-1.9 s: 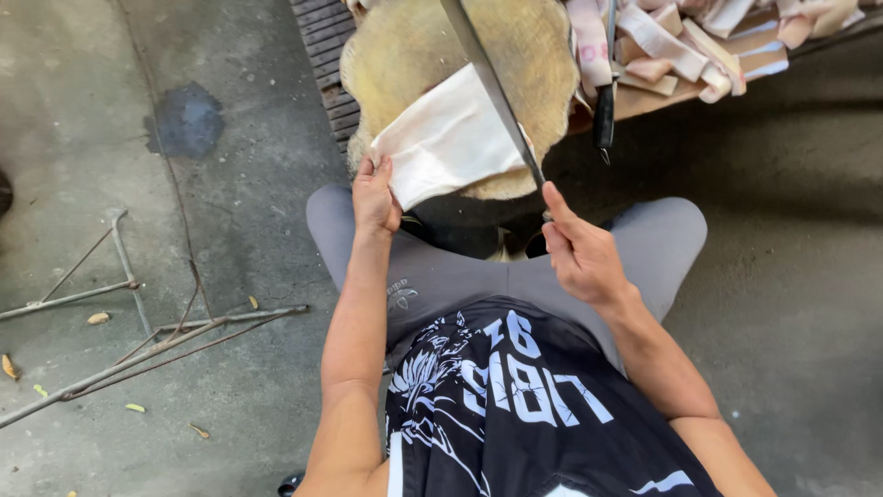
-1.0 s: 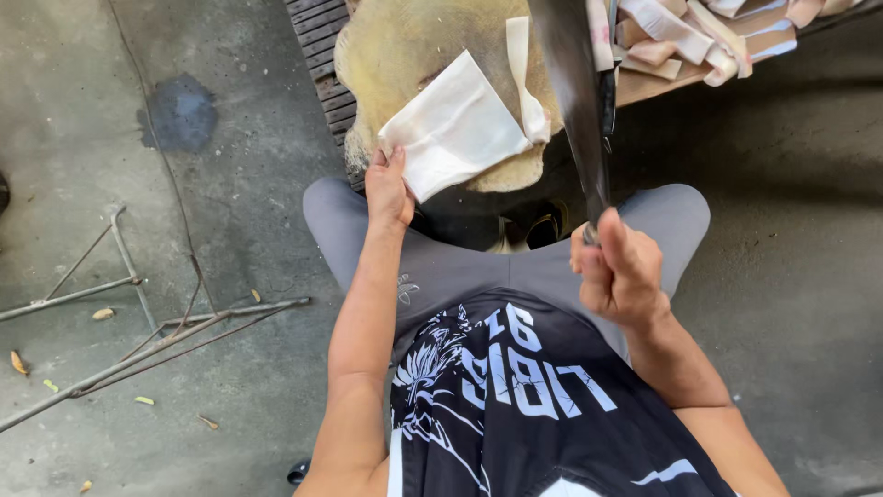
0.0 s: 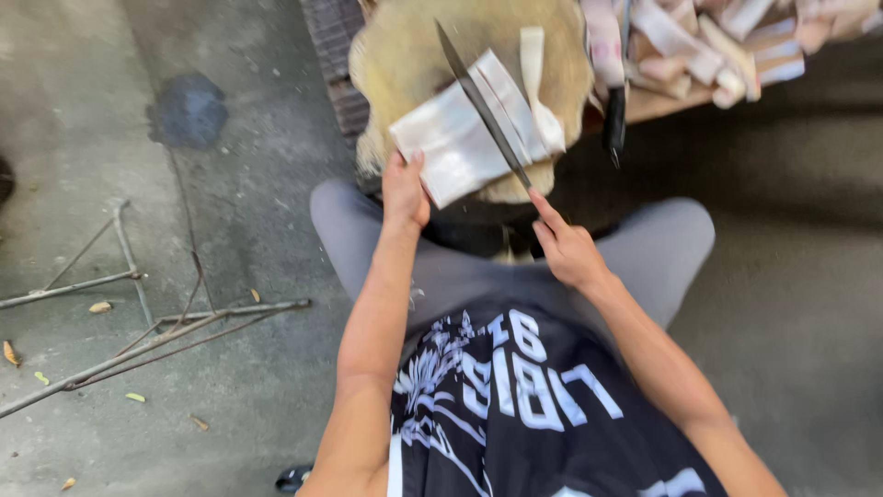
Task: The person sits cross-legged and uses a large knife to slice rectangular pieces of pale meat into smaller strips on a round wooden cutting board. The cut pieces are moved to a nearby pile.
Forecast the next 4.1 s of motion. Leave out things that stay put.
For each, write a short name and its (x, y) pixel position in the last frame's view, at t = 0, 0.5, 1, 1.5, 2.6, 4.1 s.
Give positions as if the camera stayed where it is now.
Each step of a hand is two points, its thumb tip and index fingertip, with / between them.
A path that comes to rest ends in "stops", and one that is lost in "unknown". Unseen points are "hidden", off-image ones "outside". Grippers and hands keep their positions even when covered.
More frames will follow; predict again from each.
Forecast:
large machete knife: (497, 133) (504, 130) (485, 110) (525, 120) (501, 124) (487, 112)
rectangular slab of pale pork skin: (455, 138) (437, 144) (445, 161) (460, 150) (463, 139) (456, 150)
left hand: (419, 151)/(418, 137) (410, 143)/(408, 127) (419, 164)/(415, 148) (440, 121)/(453, 110) (435, 141)/(436, 134) (432, 147)/(432, 149)
right hand: (540, 223)/(538, 186) (546, 225)/(545, 185) (529, 205)/(530, 169) (557, 193)/(558, 158) (538, 216)/(538, 178) (539, 227)/(537, 187)

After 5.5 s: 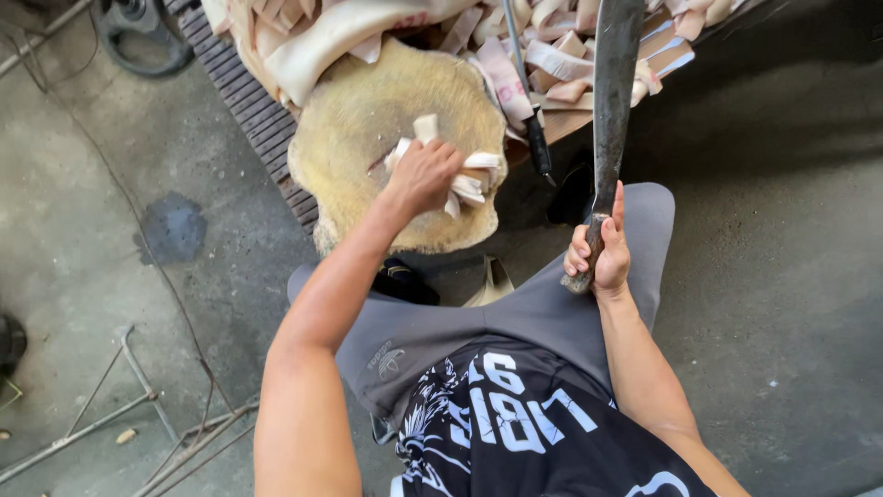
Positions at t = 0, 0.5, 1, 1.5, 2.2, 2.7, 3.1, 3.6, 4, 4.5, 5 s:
large machete knife: (610, 124) (596, 125) (614, 103) (533, 149) (546, 134) (693, 94) (713, 94) (582, 85) (544, 114) (615, 103) (625, 111)
bunch of pale pork skin strips: (448, 166) outside hidden hidden hidden hidden hidden hidden hidden hidden hidden
long slab of pale pork skin: (345, 30) (345, 30) (345, 30) (385, 47) (405, 168) (395, 150) (395, 150) (401, 138) (419, 145) (401, 96) outside
black-handled honing steel: (531, 117) (531, 117) (531, 117) (531, 117) (531, 117) (537, 92) (586, 3) outside outside stops
left hand: (440, 176)/(452, 164) (562, 41)/(558, 35) outside (352, 89)/(346, 97) (362, 239)/(355, 228) (577, 110)/(533, 125) (618, 17)/(589, 23) (355, 198)/(287, 187) (366, 198)/(318, 199) (356, 108)/(359, 91) outside
right hand: (616, 219)/(623, 183) (609, 200)/(610, 171) (618, 201)/(622, 167) (568, 242)/(559, 204) (551, 215)/(558, 182) (649, 209)/(655, 173) (661, 206)/(667, 166) (590, 200)/(596, 163) (562, 228)/(569, 186) (602, 206)/(611, 171) (610, 214)/(617, 180)

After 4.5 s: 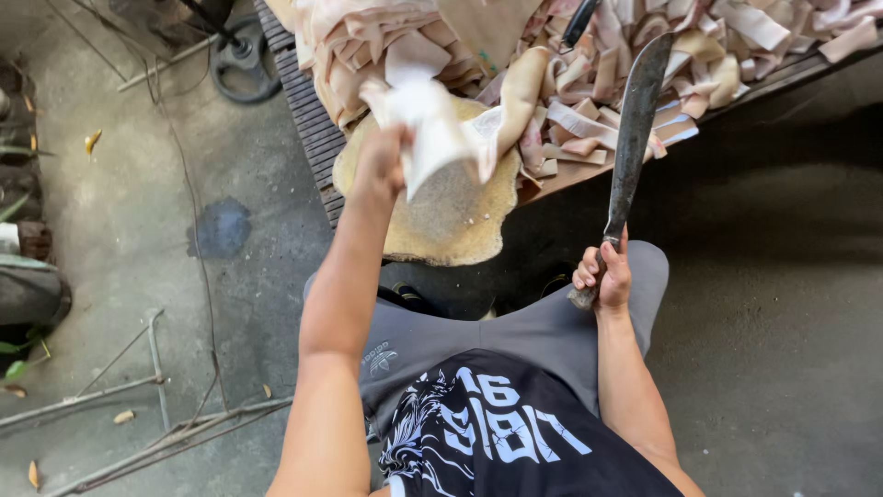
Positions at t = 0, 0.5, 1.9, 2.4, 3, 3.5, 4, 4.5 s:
large machete knife: (629, 159) (637, 167) (545, 119) (470, 168) (457, 168) (467, 186) (467, 159) (480, 157)
long slab of pale pork skin: (448, 131) (464, 18) (439, 198) (412, 216) (431, 223) (422, 223) (431, 215) (429, 214)
left hand: (411, 130)/(415, 117) outside (348, 266)/(349, 255) (352, 229)/(352, 219) (371, 234)/(371, 224) (372, 232)/(369, 220) (379, 220)/(379, 212) (390, 214)/(389, 207)
right hand: (610, 246)/(621, 217) (617, 255)/(627, 227) (530, 266)/(528, 240) (525, 234)/(516, 203) (502, 256)/(499, 222) (510, 259)/(503, 228) (511, 261)/(507, 240) (520, 250)/(516, 210)

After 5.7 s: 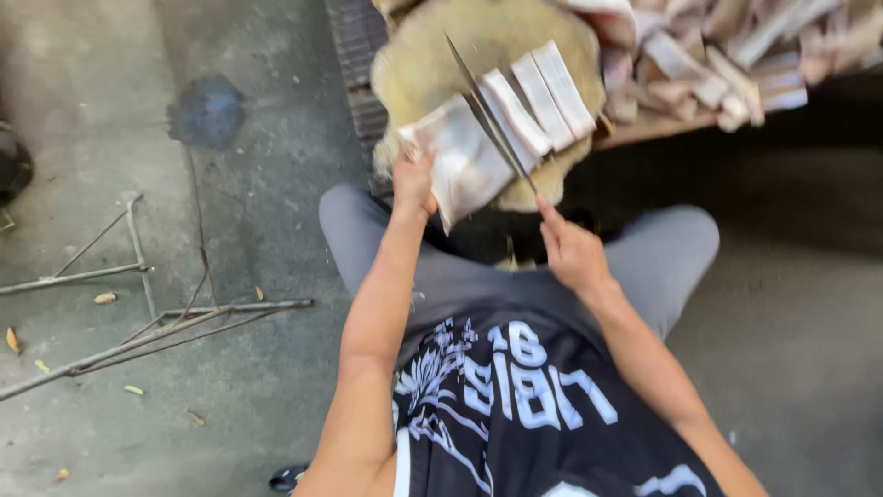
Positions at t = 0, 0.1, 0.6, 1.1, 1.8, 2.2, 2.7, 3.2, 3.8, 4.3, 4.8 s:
large machete knife: (499, 135) (513, 128) (495, 137) (563, 111) (481, 150) (526, 104) (484, 149) (460, 138) (682, 114) (698, 113) (684, 117)
long slab of pale pork skin: (455, 156) (447, 152) (465, 146) (473, 144) (457, 152) (455, 156) (457, 156) (451, 152) hidden hidden hidden
bunch of pale pork skin strips: (541, 99) (541, 103) (554, 86) (554, 86) (554, 86) (554, 86) (554, 86) (554, 86) (556, 82) (564, 101) (529, 132)
left hand: (434, 148)/(424, 133) (425, 150)/(410, 136) (426, 168)/(423, 155) (431, 182)/(427, 165) (434, 189)/(427, 173) (447, 184)/(442, 169) (448, 187)/(443, 175) (421, 192)/(421, 184) (510, 147)/(561, 90) (527, 181)/(581, 108) (495, 150)/(532, 124)
right hand: (543, 239)/(540, 206) (553, 208)/(553, 173) (532, 232)/(532, 196) (567, 255)/(579, 229) (531, 253)/(531, 221) (555, 229)/(561, 189) (532, 244)/(531, 212) (519, 252)/(514, 224) (655, 226)/(682, 193) (662, 222)/(688, 191) (655, 219)/(678, 189)

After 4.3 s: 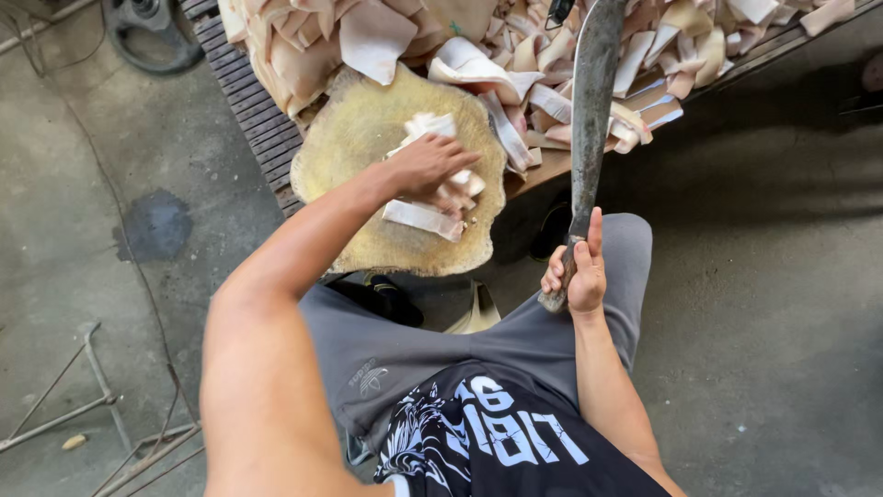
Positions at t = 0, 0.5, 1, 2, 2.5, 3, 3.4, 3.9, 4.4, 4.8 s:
large machete knife: (588, 138) (577, 142) (615, 149) (593, 139) (592, 151) (503, 163) (447, 166) (442, 175) (441, 162) (432, 186)
notched piece of pale pork skin: (476, 69) (476, 69) (481, 61) (492, 45) (486, 15) (414, 233) (397, 224) (394, 227) (373, 226) (388, 223)
bunch of pale pork skin strips: (439, 173) (420, 201) (524, 11) hidden hidden hidden hidden hidden hidden hidden
left hand: (453, 227)/(486, 151) (421, 202)/(447, 173) (520, 59)/(500, 22) (508, 81)/(528, 38) (461, 21)/(464, 17) (347, 224)/(366, 207) (348, 227)/(354, 214) (344, 240)/(347, 221) (331, 233)/(340, 221) (360, 222)/(376, 202)
right hand: (583, 241)/(600, 207) (577, 239)/(591, 207) (607, 229)/(617, 201) (587, 227)/(606, 192) (583, 228)/(604, 194) (530, 254)/(539, 209) (508, 284)/(505, 247) (508, 296)/(500, 259) (510, 261)/(504, 227) (498, 283)/(489, 251)

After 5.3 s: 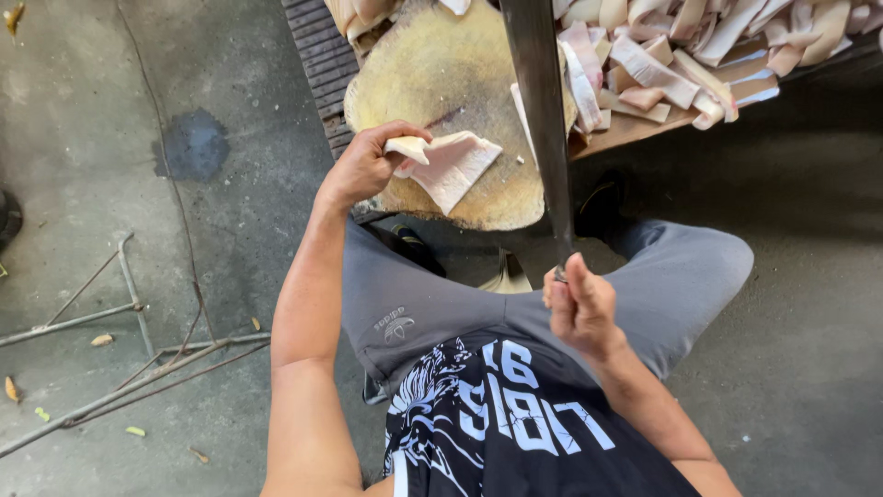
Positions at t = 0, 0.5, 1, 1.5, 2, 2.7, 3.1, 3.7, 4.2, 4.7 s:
large machete knife: (548, 124) (548, 132) (489, 134) (603, 118) (548, 111) (568, 116) (480, 162) (501, 118) (461, 162) (481, 135)
notched piece of pale pork skin: (448, 166) (413, 159) (439, 182) (440, 176) (438, 185) (445, 184) (437, 187) (449, 183) stops
left hand: (413, 158)/(429, 143) (380, 133)/(382, 124) (393, 186)/(397, 172) (395, 189)/(394, 167) (409, 200)/(401, 163) (422, 194)/(419, 168) (415, 195)/(404, 158) (424, 190)/(420, 164) (417, 176)/(415, 167) (421, 174)/(420, 166)
right hand: (548, 276)/(566, 246) (560, 240)/(571, 201) (537, 249)/(537, 214) (575, 282)/(597, 263) (578, 256)/(585, 213) (583, 270)/(599, 229) (530, 254)/(527, 220) (552, 262)/(556, 219) (510, 265)/(505, 233) (519, 275)/(518, 247)

